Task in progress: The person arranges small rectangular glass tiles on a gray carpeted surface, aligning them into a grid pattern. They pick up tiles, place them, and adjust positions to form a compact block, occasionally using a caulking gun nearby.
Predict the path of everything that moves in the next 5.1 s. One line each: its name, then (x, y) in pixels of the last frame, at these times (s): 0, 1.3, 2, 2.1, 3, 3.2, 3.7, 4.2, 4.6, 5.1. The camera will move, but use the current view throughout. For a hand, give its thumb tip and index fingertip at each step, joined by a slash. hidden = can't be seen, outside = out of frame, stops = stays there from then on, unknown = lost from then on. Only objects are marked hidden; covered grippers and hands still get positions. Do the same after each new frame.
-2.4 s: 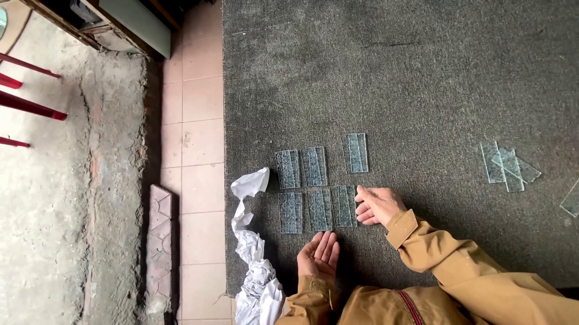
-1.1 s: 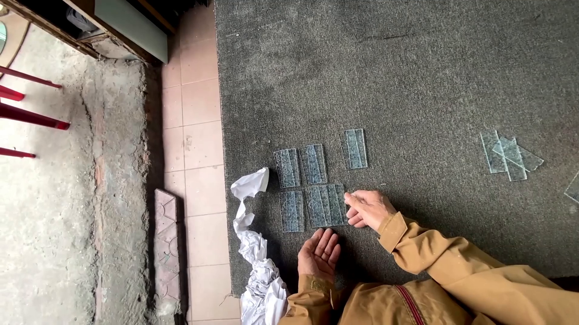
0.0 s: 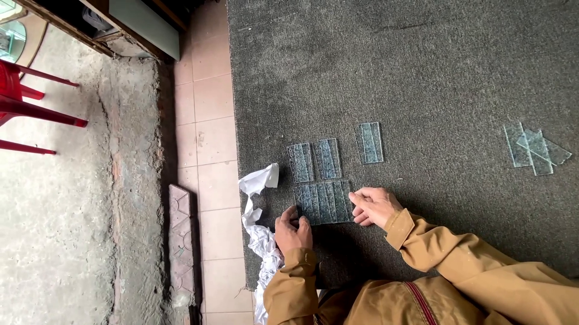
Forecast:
small rectangular glass tile stack: (328, 158) (328, 158) (328, 158) (328, 158) (326, 158) (327, 157) (327, 159) (326, 160) (323, 162) (312, 158)
small rectangular glass tile stack: (370, 143) (369, 142) (343, 153) (342, 152) (343, 153) (343, 153) (343, 158) (344, 160) (341, 161) (329, 158)
left hand: (303, 220)/(296, 208) (283, 170)/(283, 162) (298, 168)/(293, 160) (300, 168)/(294, 157) (321, 182)/(316, 138) (321, 182)/(321, 137) (321, 182)/(318, 135) (287, 171)/(285, 161) (286, 163)/(287, 159) (277, 159)/(275, 157)
right hand: (348, 193)/(351, 200) (376, 142)/(377, 137) (360, 167)/(352, 159) (360, 168)/(352, 159) (352, 178)/(346, 141) (347, 174)/(334, 121) (346, 184)/(328, 128) (347, 173)/(347, 131) (351, 172)/(354, 152) (340, 172)/(341, 147)

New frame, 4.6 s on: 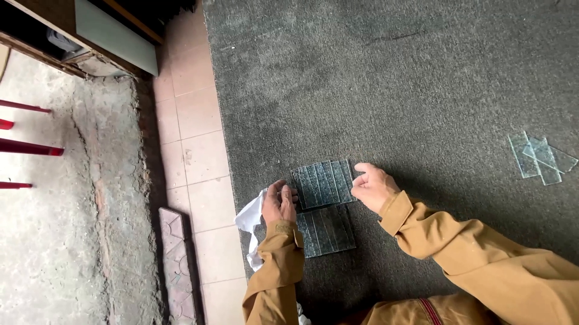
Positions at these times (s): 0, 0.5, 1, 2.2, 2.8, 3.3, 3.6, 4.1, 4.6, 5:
small rectangular glass tile stack: (306, 187) (295, 184) stops
small rectangular glass tile stack: (324, 184) (313, 182) stops
small rectangular glass tile stack: (343, 181) (331, 180) stops
small rectangular glass tile stack: (308, 235) (308, 235) (302, 233) (303, 225) stops
left hand: (285, 187)/(285, 182) (276, 186)/(272, 181) (308, 264)/(278, 229) (323, 248)/(286, 211) (315, 246)/(282, 208) (317, 246)/(282, 209) (316, 246)/(279, 211) (318, 246)/(284, 212) (318, 246)/(280, 211) (320, 252)/(279, 204)
right hand: (354, 193)/(355, 170) (344, 196)/(342, 167) (355, 254)/(355, 223) (339, 252)/(345, 223) (336, 246)/(342, 220) (337, 248)/(344, 215) (348, 206)/(349, 179) (354, 209)/(344, 176) (354, 208)/(344, 179) (365, 242)/(361, 211)

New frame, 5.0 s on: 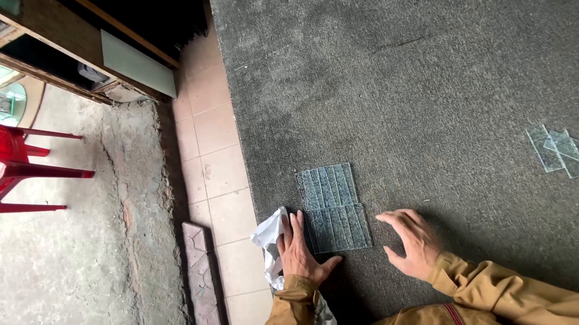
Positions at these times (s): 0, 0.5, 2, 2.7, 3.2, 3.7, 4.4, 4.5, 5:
left hand: (341, 258)/(296, 213) (340, 258)/(299, 215) (310, 247)/(309, 244) (297, 200)/(292, 194) (306, 199)/(291, 193) stops
right hand: (385, 247)/(379, 216) (384, 250)/(378, 218) (386, 250)/(380, 220) (347, 207)/(339, 176) (314, 209)/(301, 168) (312, 207)/(300, 166) (309, 203)/(309, 202) stops

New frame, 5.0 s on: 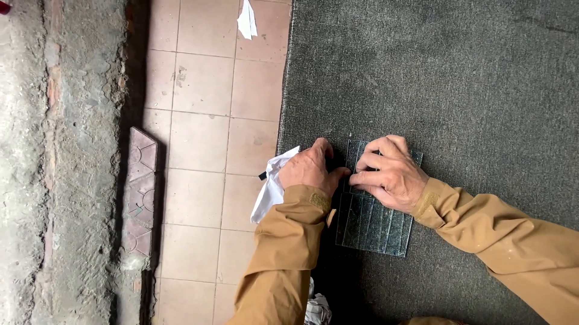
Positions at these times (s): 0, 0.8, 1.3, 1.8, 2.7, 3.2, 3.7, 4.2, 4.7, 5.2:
left hand: (344, 174)/(328, 160) (348, 173)/(327, 162) (354, 179)/(327, 162) (353, 178)/(326, 162) (354, 179)/(330, 158) (337, 166)/(342, 136) (346, 249)/(330, 213) (351, 257)/(332, 214) (351, 259)/(330, 219) (321, 248)/(324, 218)
right hand: (350, 185)/(352, 182) (402, 156)/(403, 134) (420, 182)/(429, 152) (417, 187)/(426, 155) (416, 190)/(426, 155) (445, 223)/(446, 201) (419, 255)/(413, 242) (412, 258)/(407, 238) (413, 256)/(408, 235) (410, 262)/(416, 243)

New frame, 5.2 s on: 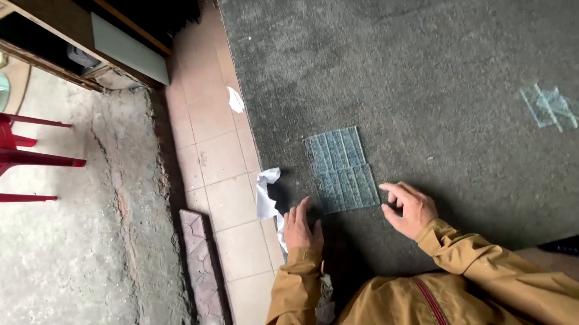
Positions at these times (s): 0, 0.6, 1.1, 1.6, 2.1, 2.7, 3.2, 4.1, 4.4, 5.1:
crumpled white paper strip: (266, 202) (266, 202) (266, 202) (266, 202) (266, 202) (258, 190) (253, 219) stops
left hand: (317, 223)/(309, 199) (326, 218)/(312, 194) (328, 214)/(307, 189) (328, 213)/(310, 189) (328, 213)/(309, 189) (311, 191)/(294, 165) (318, 208)/(313, 197) (322, 207)/(312, 192) (324, 207)/(312, 191) (321, 210)/(307, 193)
right hand: (386, 206)/(381, 189) (377, 212)/(374, 192) (370, 206)/(373, 192) (371, 202)/(371, 191) (372, 204)/(372, 191) (360, 171)/(356, 153) (369, 209)/(377, 183) (369, 208)/(374, 180) (371, 208)/(376, 181) (364, 210)/(369, 185)

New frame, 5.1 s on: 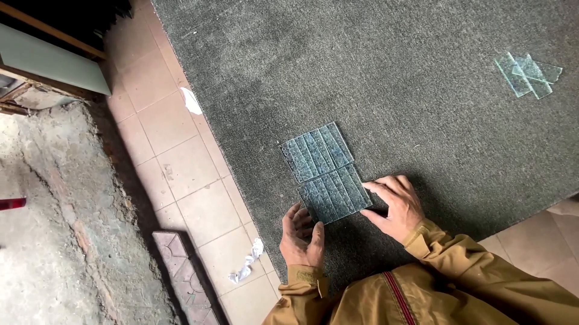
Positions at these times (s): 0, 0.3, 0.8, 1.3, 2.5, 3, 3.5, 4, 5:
small rectangular glass tile stack: (299, 160) (299, 160) (299, 160) (299, 160) (299, 160) (298, 160) (295, 160) (281, 164) (278, 157)
small rectangular glass tile stack: (318, 201) (318, 201) (318, 201) (318, 202) (313, 216) stops
left hand: (319, 224)/(299, 206) (325, 230)/(302, 204) (330, 230)/(300, 197) (327, 230)/(296, 183) (317, 247)/(291, 199) (300, 193)/(278, 136) (297, 189)/(277, 132) (286, 187)/(269, 156) (310, 187)/(299, 145)
right hand: (362, 212)/(364, 184) (362, 211)/(365, 185) (361, 214)/(367, 179) (365, 212)/(356, 168) (350, 213)/(328, 181) (343, 215)/(331, 188) (343, 212)/(335, 187) (353, 203)/(356, 178) (342, 149)/(347, 148)

